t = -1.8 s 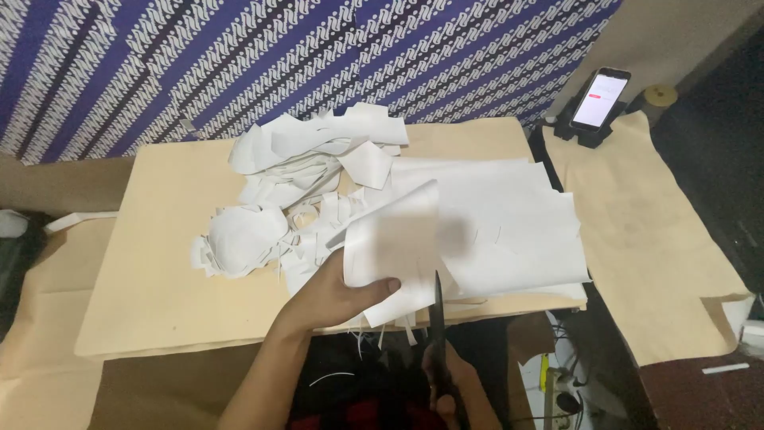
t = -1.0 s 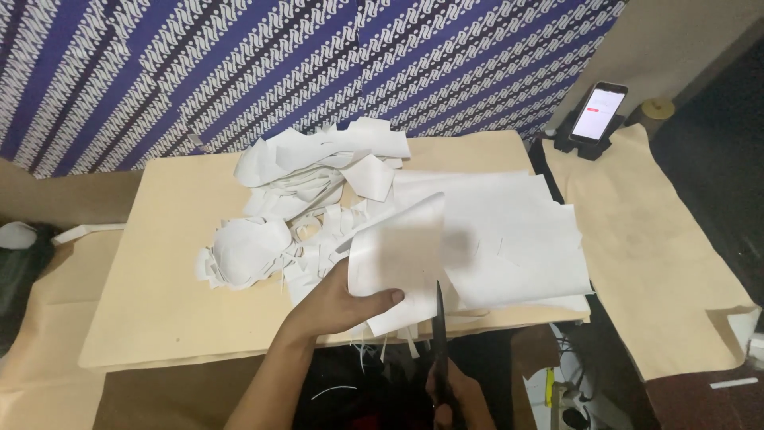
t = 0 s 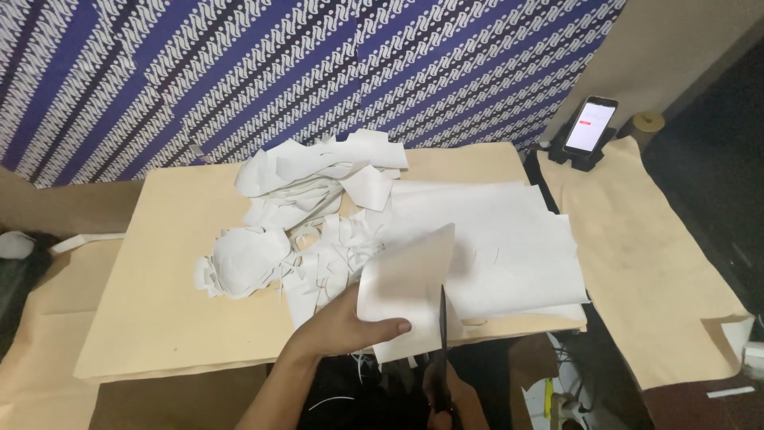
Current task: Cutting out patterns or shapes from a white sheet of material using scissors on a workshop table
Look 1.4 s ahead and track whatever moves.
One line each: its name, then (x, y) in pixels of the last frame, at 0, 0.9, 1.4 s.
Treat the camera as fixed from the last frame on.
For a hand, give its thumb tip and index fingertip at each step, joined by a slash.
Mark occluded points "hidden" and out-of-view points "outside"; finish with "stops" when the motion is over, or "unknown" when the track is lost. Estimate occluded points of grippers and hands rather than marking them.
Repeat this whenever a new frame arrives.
large black scissors: (443, 355) (431, 354) (428, 360)
left hand: (407, 323)/(409, 275) (405, 289)/(406, 265) (397, 315)/(403, 274)
right hand: (434, 374)/(433, 374) (433, 401)/(422, 402) (436, 378)/(430, 401)

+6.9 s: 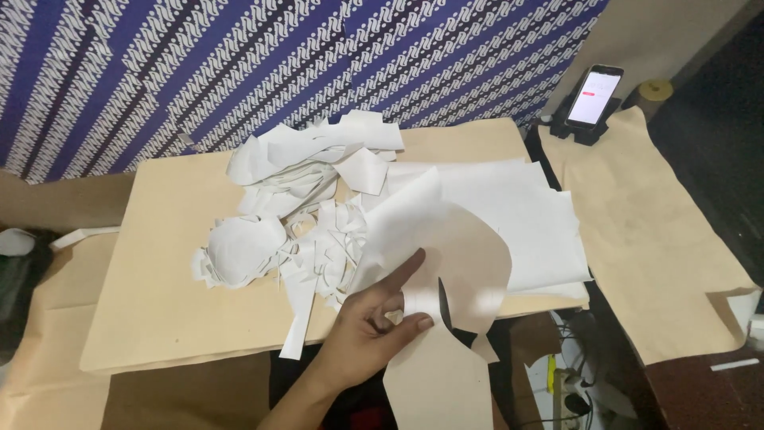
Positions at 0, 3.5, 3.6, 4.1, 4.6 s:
large black scissors: hidden hidden hidden (442, 345) (439, 329)
large white pattern sheet: (432, 287) (413, 280) (410, 280) (400, 282) (404, 284)
left hand: (426, 318)/(419, 254) (415, 315)/(407, 262) (409, 310)/(399, 267) (416, 317)/(389, 269) (416, 310)/(388, 262)

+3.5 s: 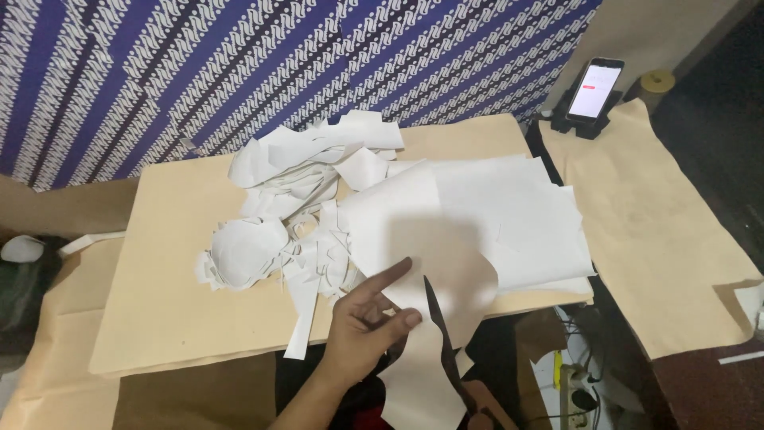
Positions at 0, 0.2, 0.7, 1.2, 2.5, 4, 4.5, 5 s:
large black scissors: hidden hidden (447, 343) (443, 328) (441, 332) (441, 336) (443, 331) (446, 325)
left hand: (418, 316)/(409, 262) (412, 311)/(401, 268) (419, 318)/(391, 269) (419, 310)/(390, 263) (419, 310)/(405, 254) (414, 308)/(403, 256) (415, 309)/(405, 262) (428, 291)/(410, 249)

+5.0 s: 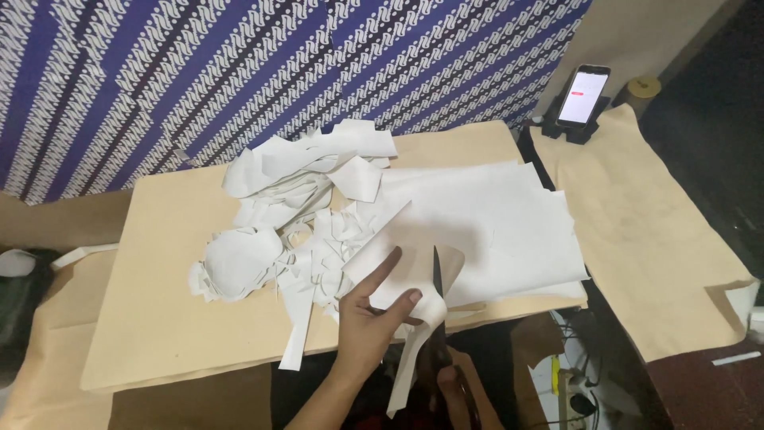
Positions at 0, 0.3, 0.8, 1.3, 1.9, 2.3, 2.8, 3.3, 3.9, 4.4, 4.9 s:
large black scissors: (440, 330) (441, 325) (439, 331) (430, 327) (433, 326) (434, 318) (433, 307) (457, 299) (467, 298) (535, 314) (504, 324)
large white pattern sheet: (406, 277) (409, 273) (405, 267) (394, 272) (390, 276) (394, 276) (397, 276) (420, 291) (424, 332) (317, 116) (317, 149)
left hand: (417, 293)/(400, 253) (424, 287)/(405, 250) (424, 284)/(406, 248) (392, 276)/(391, 235) (388, 281)/(385, 241) (393, 273)/(391, 234) (400, 272)/(398, 235) (413, 291)/(416, 250) (435, 359)/(434, 332) (325, 122)/(315, 121) (457, 319)/(442, 283)

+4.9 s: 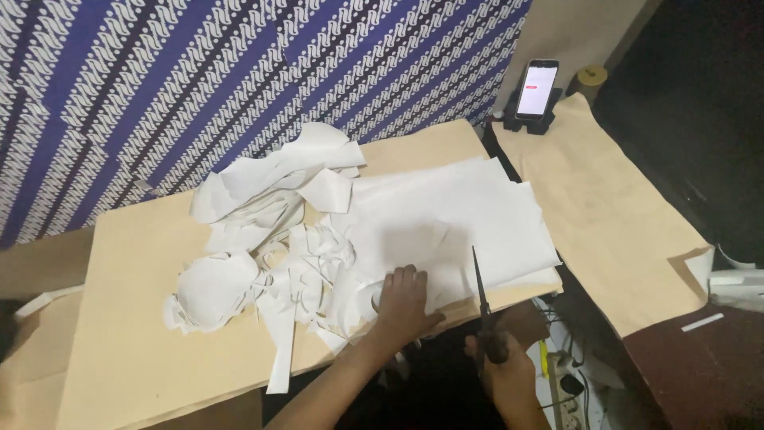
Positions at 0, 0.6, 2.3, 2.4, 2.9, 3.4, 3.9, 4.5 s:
large black scissors: (486, 317) (467, 337) (443, 336) (434, 338) (418, 339) (416, 331) (451, 337) (455, 341)
small rounded white piece: (384, 299) (396, 287) (367, 276) (351, 264) (358, 287) (359, 287) (218, 284) (218, 284)
left hand: (442, 316)/(423, 283) (393, 273)/(401, 273) (368, 268)/(358, 255) (357, 263)/(353, 257) (387, 279)/(372, 311) (386, 277)/(382, 299) (271, 251)/(285, 253) (317, 283)/(314, 284)
right hand: (471, 344)/(479, 342) (457, 362)/(460, 358) (436, 360)/(433, 373) (430, 372)/(428, 377) (419, 352)/(409, 349) (405, 353)/(403, 354) (446, 350)/(441, 365) (448, 355)/(443, 362)

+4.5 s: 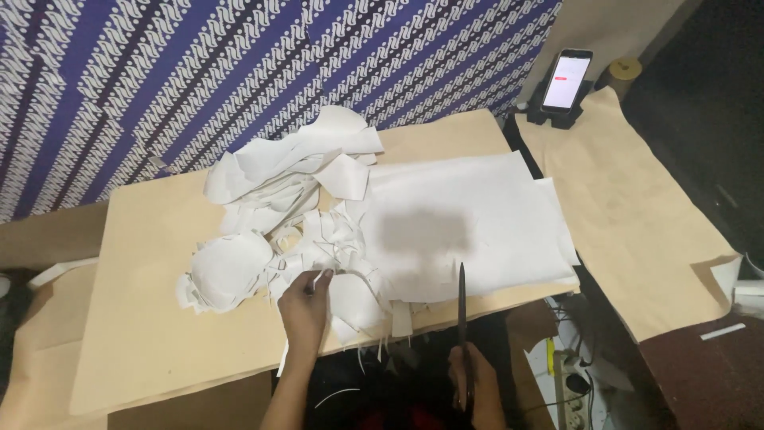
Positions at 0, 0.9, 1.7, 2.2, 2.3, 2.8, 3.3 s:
large black scissors: (463, 336) (463, 297) (426, 329) (439, 344) (430, 356) (423, 356) (432, 352)
small rounded white piece: (352, 305) (376, 316) (371, 295) (357, 285) (360, 297) (355, 325) (378, 341)
left hand: (328, 272)/(323, 271) (398, 324)/(390, 292) (395, 293)/(370, 269) (357, 290)/(353, 257) (358, 290)/(354, 263) (375, 296)/(343, 312) (405, 312)/(380, 327)
right hand: (455, 349)/(450, 356) (418, 304)/(441, 310) (416, 358)/(419, 337) (439, 381)/(436, 389) (426, 400)/(429, 390) (435, 397)/(425, 392) (445, 387)/(434, 385)

